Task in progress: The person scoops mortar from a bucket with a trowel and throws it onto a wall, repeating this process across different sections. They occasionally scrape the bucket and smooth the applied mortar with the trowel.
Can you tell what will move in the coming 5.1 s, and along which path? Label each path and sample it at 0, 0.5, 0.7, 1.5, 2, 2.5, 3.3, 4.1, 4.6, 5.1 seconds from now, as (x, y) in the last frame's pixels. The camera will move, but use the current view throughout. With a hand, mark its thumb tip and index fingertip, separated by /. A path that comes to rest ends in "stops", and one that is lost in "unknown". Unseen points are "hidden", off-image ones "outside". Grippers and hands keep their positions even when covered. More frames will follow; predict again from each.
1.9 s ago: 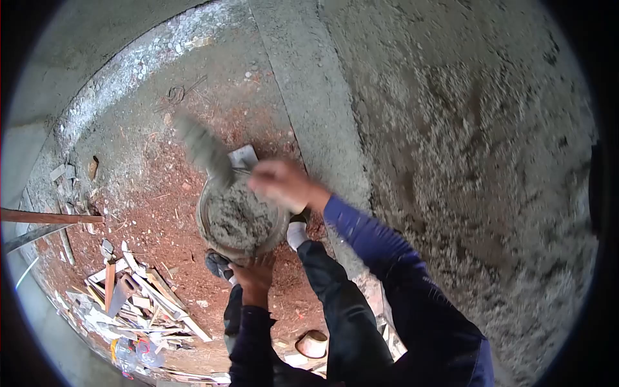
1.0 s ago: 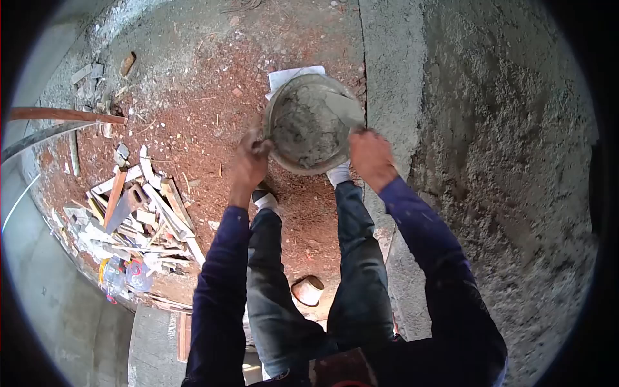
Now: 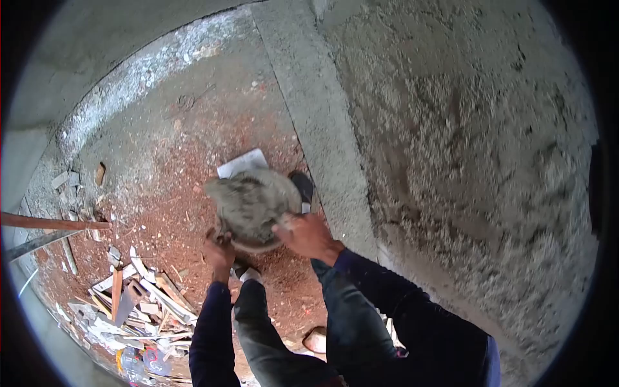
steel trowel with wooden handle: (251, 205) (370, 32) (340, 86) (277, 212) (239, 213) (411, 5) (275, 209) (273, 213) (363, 20) (307, 190)
left hand: (227, 234)/(217, 228) (226, 235)/(221, 232) (223, 226)/(220, 223) (227, 214)/(220, 194) (216, 219)/(213, 209) (220, 227)/(205, 215) (236, 219)/(226, 204) (225, 215)/(216, 198) (222, 218)/(216, 208) (231, 212)/(232, 200)
right hand: (278, 225)/(287, 219) (372, 54)/(373, 66) (366, 116)/(371, 124) (288, 235)/(293, 230) (266, 231)/(276, 227) (419, 34)/(416, 43) (285, 225)/(295, 224) (291, 238)/(299, 231) (378, 54)/(371, 56) (336, 208)/(337, 206)

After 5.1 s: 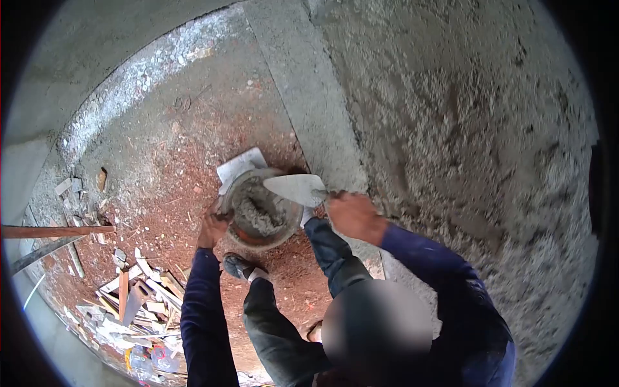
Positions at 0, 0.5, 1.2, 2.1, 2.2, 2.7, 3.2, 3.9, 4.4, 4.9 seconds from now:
round mortar bucket: (261, 209) (267, 210) (259, 210) (277, 250) (267, 266) (179, 330) (145, 289) (230, 33) hidden (89, 12)
steel trowel with wooden handle: (303, 191) (277, 224) (236, 189) (307, 253) (302, 294) (206, 360) (296, 29) (290, 52) outside hidden
left hand: (230, 212)/(231, 201) (237, 218)/(228, 199) (227, 226)/(223, 215) (248, 286)/(228, 261) (237, 307)/(225, 284) (170, 374)/(172, 354) (160, 358)/(141, 333) (118, 133)/(122, 58) unknown
right hand: (332, 208)/(334, 206) (290, 245)/(298, 243) (279, 203)/(281, 197) (329, 282)/(336, 271) (328, 326)/(335, 303) outside/(297, 369) (379, 70)/(361, 83) (344, 115)/(363, 134) unknown

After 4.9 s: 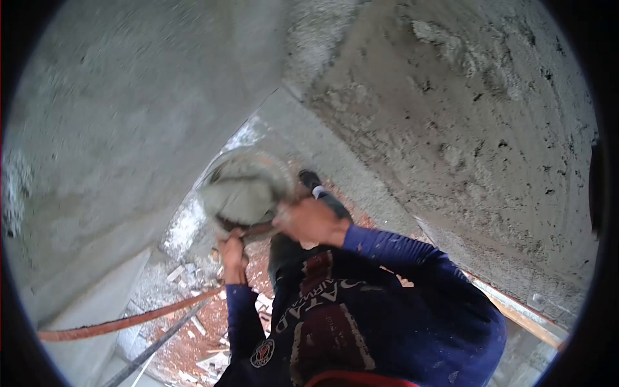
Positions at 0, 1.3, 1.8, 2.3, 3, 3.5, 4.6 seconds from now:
round mortar bucket: (250, 193) (291, 216) (291, 222) (282, 268) (361, 267) (360, 283) (347, 294)
steel trowel with wooden handle: (248, 201) (309, 218) (307, 221) (396, 210) (382, 258) (369, 283) (453, 180)
left hand: (239, 229)/(229, 219) (270, 246)/(262, 222) (274, 254)/(265, 239) (288, 305)/(283, 300) (344, 290)/(335, 279) (343, 306)/(338, 293) (349, 320)/(339, 315)
right hand: (280, 221)/(285, 210) (331, 246)/(337, 240) (333, 245)/(340, 236) (423, 201)/(411, 197) (396, 265)/(402, 261) (390, 296)/(392, 285) (464, 202)/(457, 193)

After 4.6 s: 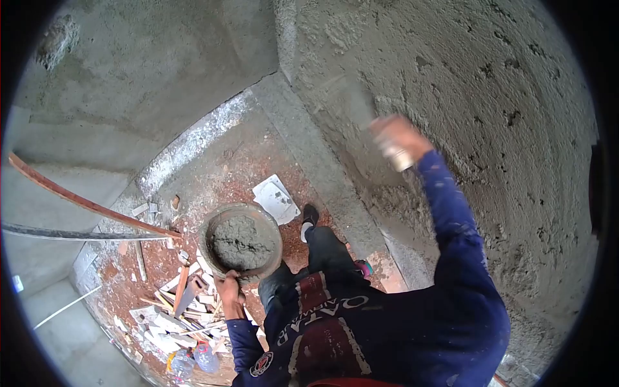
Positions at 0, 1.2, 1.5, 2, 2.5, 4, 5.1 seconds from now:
round mortar bucket: (241, 242) (263, 270) (262, 270) (235, 272) (238, 281) (253, 283) (226, 284)
steel trowel with wooden handle: (358, 104) (275, 279) (278, 276) (215, 313) (573, 89) (268, 292) (497, 3)
left hand: (232, 273)/(225, 263) (241, 290)/(242, 283) (240, 289)/(242, 283) (231, 298)/(225, 285) (236, 307)/(231, 301) (235, 304)/(237, 297) (225, 311)/(216, 303)
right hand: (378, 137)/(373, 130) (300, 302)/(308, 295) (300, 298)/(311, 290) (251, 318)/(259, 310) (572, 151)/(561, 138) (289, 315)/(299, 308) (506, 57)/(489, 61)

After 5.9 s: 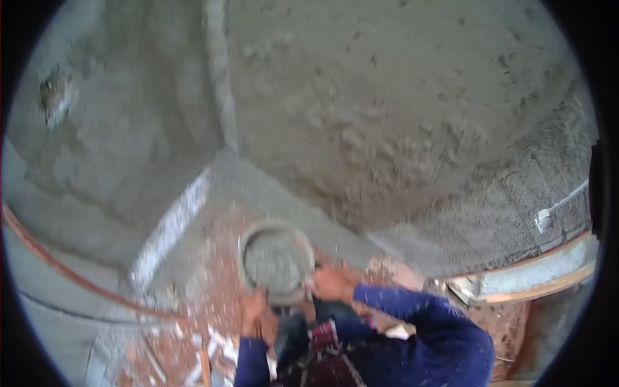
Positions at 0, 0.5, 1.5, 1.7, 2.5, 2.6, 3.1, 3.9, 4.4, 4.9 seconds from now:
round mortar bucket: (277, 261) (277, 271) (258, 288) (249, 296) (239, 233) (236, 222) (238, 198) (227, 150) (206, 144) (198, 137)
steel trowel with wooden handle: (285, 269) (290, 272) (288, 240) (387, 29) (238, 248) (235, 239) (246, 206) (224, 147) (241, 122) (280, 48)
left hand: (261, 298)/(257, 291) (264, 302)/(264, 301) (259, 312)/(250, 311) (250, 322)/(238, 317) (218, 253)/(214, 233) (211, 243)/(207, 223) (213, 204)/(217, 192) (202, 147)/(214, 141) (190, 132)/(199, 131) (179, 133)/(180, 133)
right hand: (305, 286)/(312, 280) (321, 282)/(324, 274) (325, 213)/(319, 216) (406, 44)/(402, 50) (242, 270)/(249, 268) (242, 266)/(248, 262) (255, 228)/(264, 232) (211, 165)/(218, 174) (196, 135)/(214, 137) (296, 94)/(306, 93)

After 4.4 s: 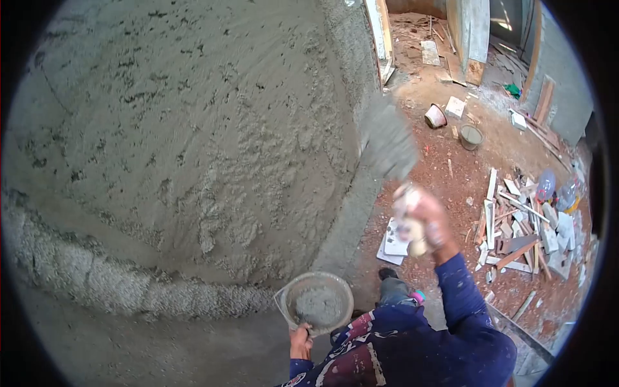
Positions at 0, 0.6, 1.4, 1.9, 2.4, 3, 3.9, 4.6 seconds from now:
round mortar bucket: (317, 303) (315, 312) (347, 264) (352, 286) (336, 293) (323, 293) (325, 291) (322, 300)
steel trowel with wooden handle: (392, 150) (228, 181) (379, 234) (363, 300) (343, 299) (400, 92) (355, 276) (329, 272)
left hand: (307, 326)/(300, 318) (314, 336)/(314, 335) (334, 290)/(325, 276) (335, 306)/(328, 291) (325, 319)/(315, 305) (313, 316)/(304, 307) (309, 311)/(301, 297) (310, 322)/(301, 311)
right hand: (408, 207)/(400, 192) (293, 163)/(289, 154) (411, 255)/(412, 247) (390, 309)/(384, 307) (375, 312)/(366, 303) (388, 160)/(383, 141) (379, 289)/(380, 286) (365, 293)/(358, 291)

